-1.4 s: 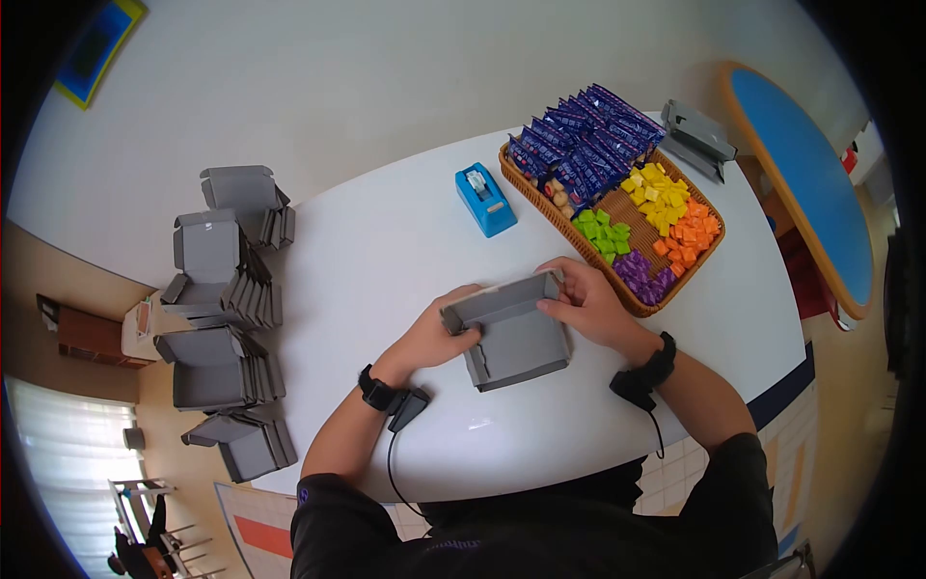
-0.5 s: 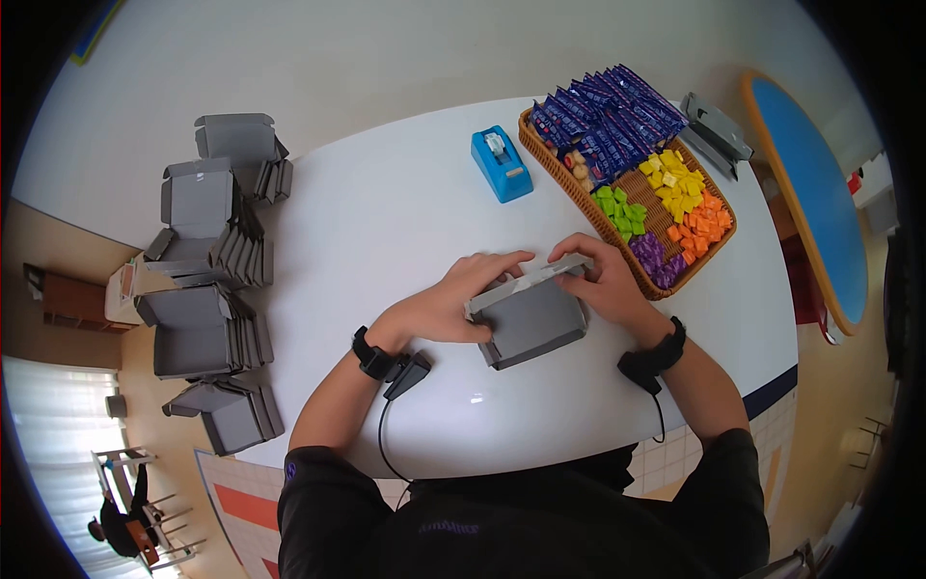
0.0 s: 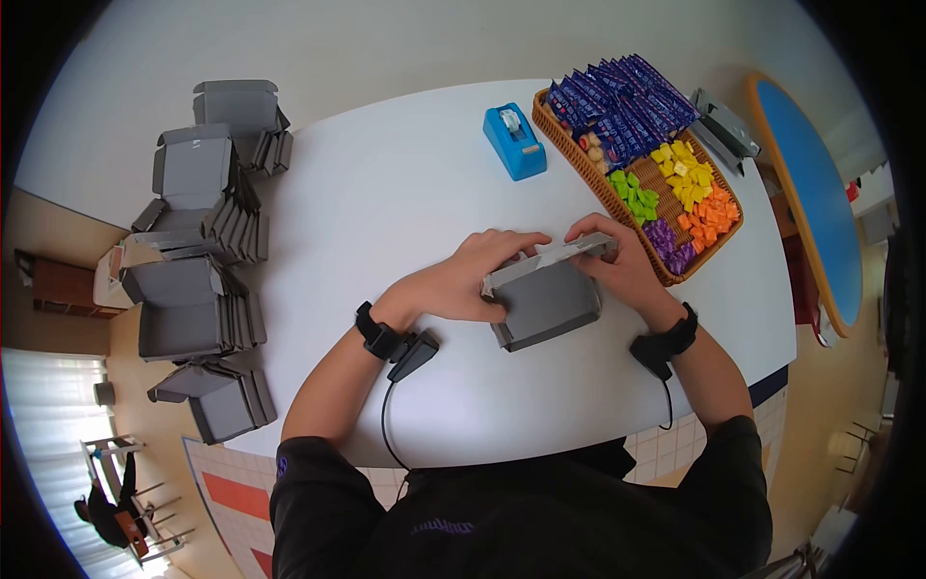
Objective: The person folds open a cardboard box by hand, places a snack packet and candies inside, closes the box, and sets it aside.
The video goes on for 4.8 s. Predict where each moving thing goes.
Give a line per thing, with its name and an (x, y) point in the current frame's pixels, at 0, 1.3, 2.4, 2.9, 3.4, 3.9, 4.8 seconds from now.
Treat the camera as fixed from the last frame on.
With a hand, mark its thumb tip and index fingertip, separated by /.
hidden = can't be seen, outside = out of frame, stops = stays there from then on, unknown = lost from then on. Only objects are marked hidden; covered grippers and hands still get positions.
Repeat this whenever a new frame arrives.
gray cardboard box: (547, 292) (538, 287) (516, 285) (510, 271) (506, 272) stops
left hand: (493, 315)/(545, 242) (451, 377)/(488, 356) (467, 328)/(480, 312) (464, 244)/(462, 214) (461, 250)/(447, 201) (463, 254)/(466, 214) (464, 259)/(480, 248)
right hand: (574, 262)/(568, 243) (574, 261)/(566, 238) (564, 264)/(574, 253) (555, 284)/(561, 244) (552, 288)/(561, 244) (615, 151)/(630, 138) (503, 322)/(501, 300)

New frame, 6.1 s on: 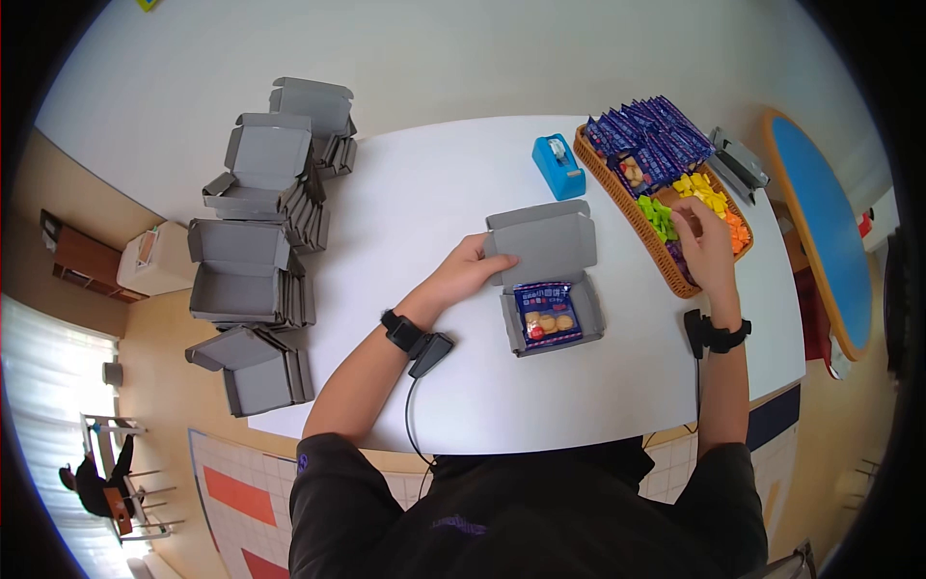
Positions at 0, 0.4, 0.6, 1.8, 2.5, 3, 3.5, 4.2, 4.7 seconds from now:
purple candy: hidden hidden hidden hidden (596, 290) (581, 305) stops
right hand: (676, 216)/(676, 211) (589, 307)/(588, 296) (589, 308)/(592, 301) (687, 247)/(689, 239) (606, 295)/(600, 283) (591, 310)/(586, 301) (592, 308)/(592, 303) (723, 229)/(724, 206) (719, 226)/(723, 210)

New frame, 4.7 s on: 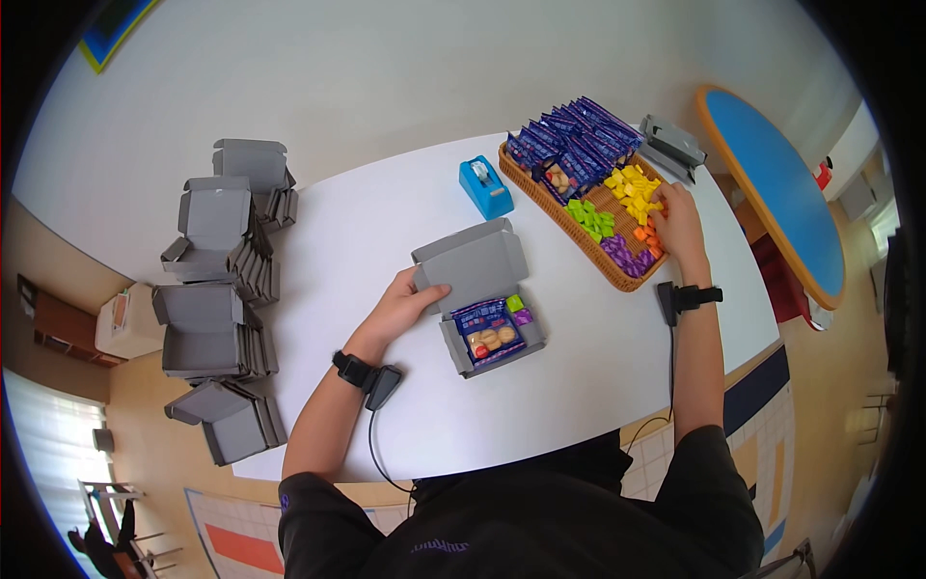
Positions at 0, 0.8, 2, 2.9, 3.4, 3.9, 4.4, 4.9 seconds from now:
orange candy: hidden hidden hidden hidden (675, 208) (526, 337) (529, 330) (529, 330)
right hand: (656, 213)/(657, 197) (652, 203)/(651, 189) (653, 201)/(652, 186) (674, 211)/(675, 201) (671, 213)/(673, 204) (536, 339)/(538, 332) (582, 258)/(580, 251) (612, 228)/(607, 215)

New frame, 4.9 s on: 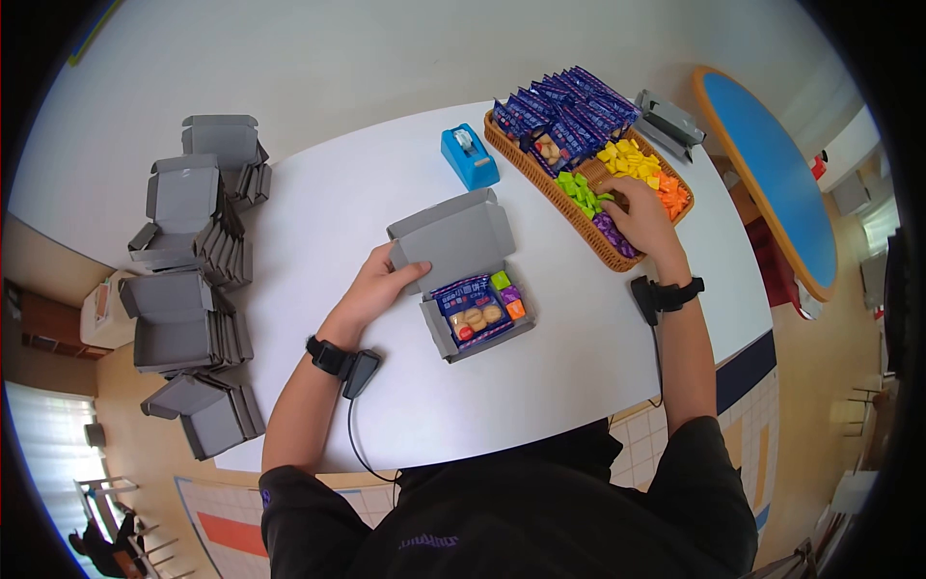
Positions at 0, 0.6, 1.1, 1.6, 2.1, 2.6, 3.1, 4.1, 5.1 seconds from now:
gray cardboard box: hidden hidden (462, 270) (462, 273) (465, 273) (467, 290) (483, 316) stops
yellow candy: hidden hidden (653, 180) (516, 304) (510, 295) (510, 295) hidden hidden hidden
green candy: (605, 197) (597, 178) stops
right hand: (606, 204)/(601, 190) (653, 194)/(653, 170) (658, 183)/(658, 172) (527, 304)/(525, 290) (524, 288)/(521, 268) (529, 262)/(516, 251) (532, 286)/(517, 272) (533, 289)/(507, 274) (529, 292)/(512, 281)

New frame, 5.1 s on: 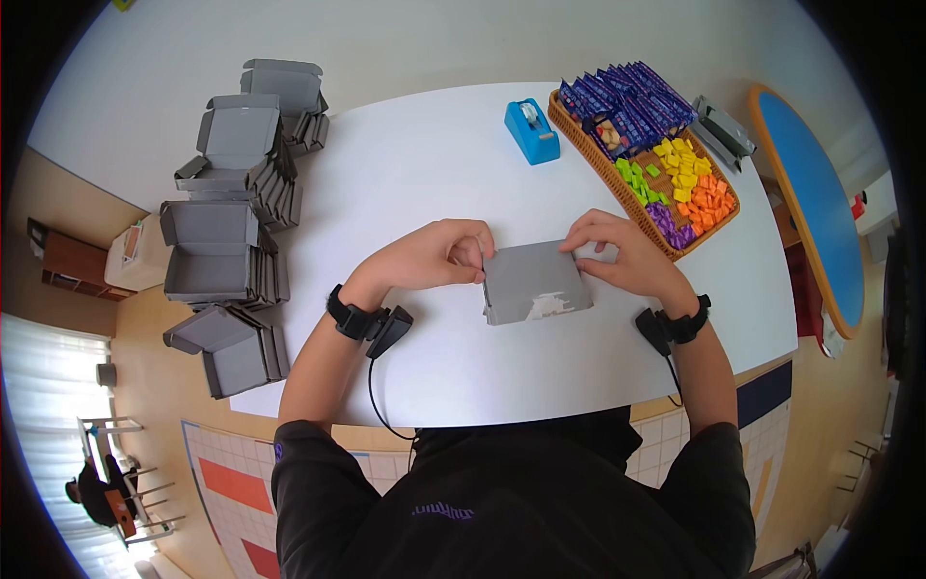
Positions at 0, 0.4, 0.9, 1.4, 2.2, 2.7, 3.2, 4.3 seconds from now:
left hand: (480, 276)/(485, 266) (484, 306)/(493, 281) (483, 322)/(500, 288) (483, 327)/(503, 286) (485, 317)/(494, 288) (485, 329)/(490, 292) (496, 333)/(498, 293) (478, 307)/(521, 255)
right hand: (581, 265)/(566, 251) (579, 286)/(566, 256) (582, 320)/(564, 257) (585, 322)/(580, 275) (594, 320)/(593, 300) (587, 317)/(591, 292) (587, 318)/(591, 292) (587, 305)/(560, 257)

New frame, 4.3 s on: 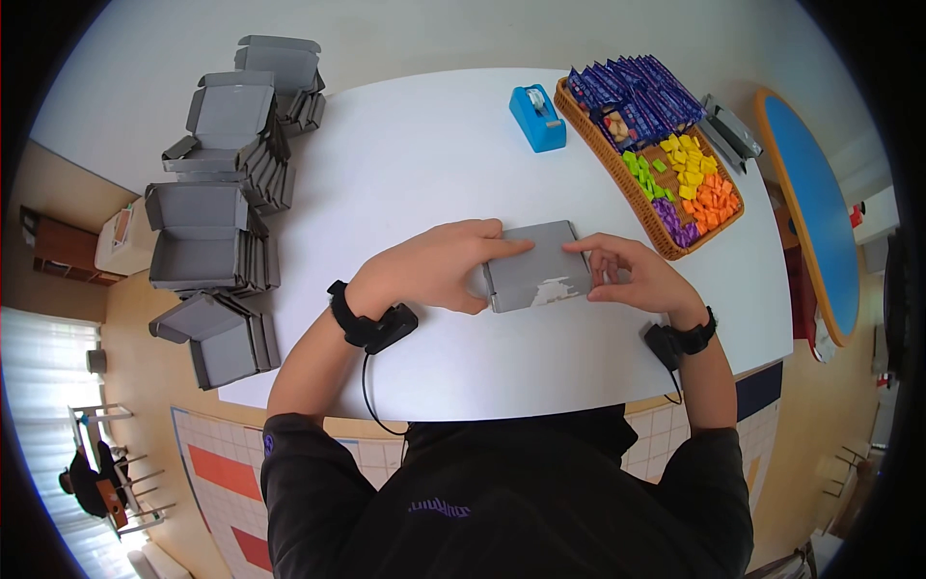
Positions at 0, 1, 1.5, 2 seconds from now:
left hand: (479, 298)/(525, 245) (499, 318)/(538, 249) (499, 312)/(538, 253) (503, 307)/(536, 253)
right hand: (591, 300)/(565, 250) (590, 303)/(565, 255) (587, 300)/(569, 241) (585, 299)/(556, 230)

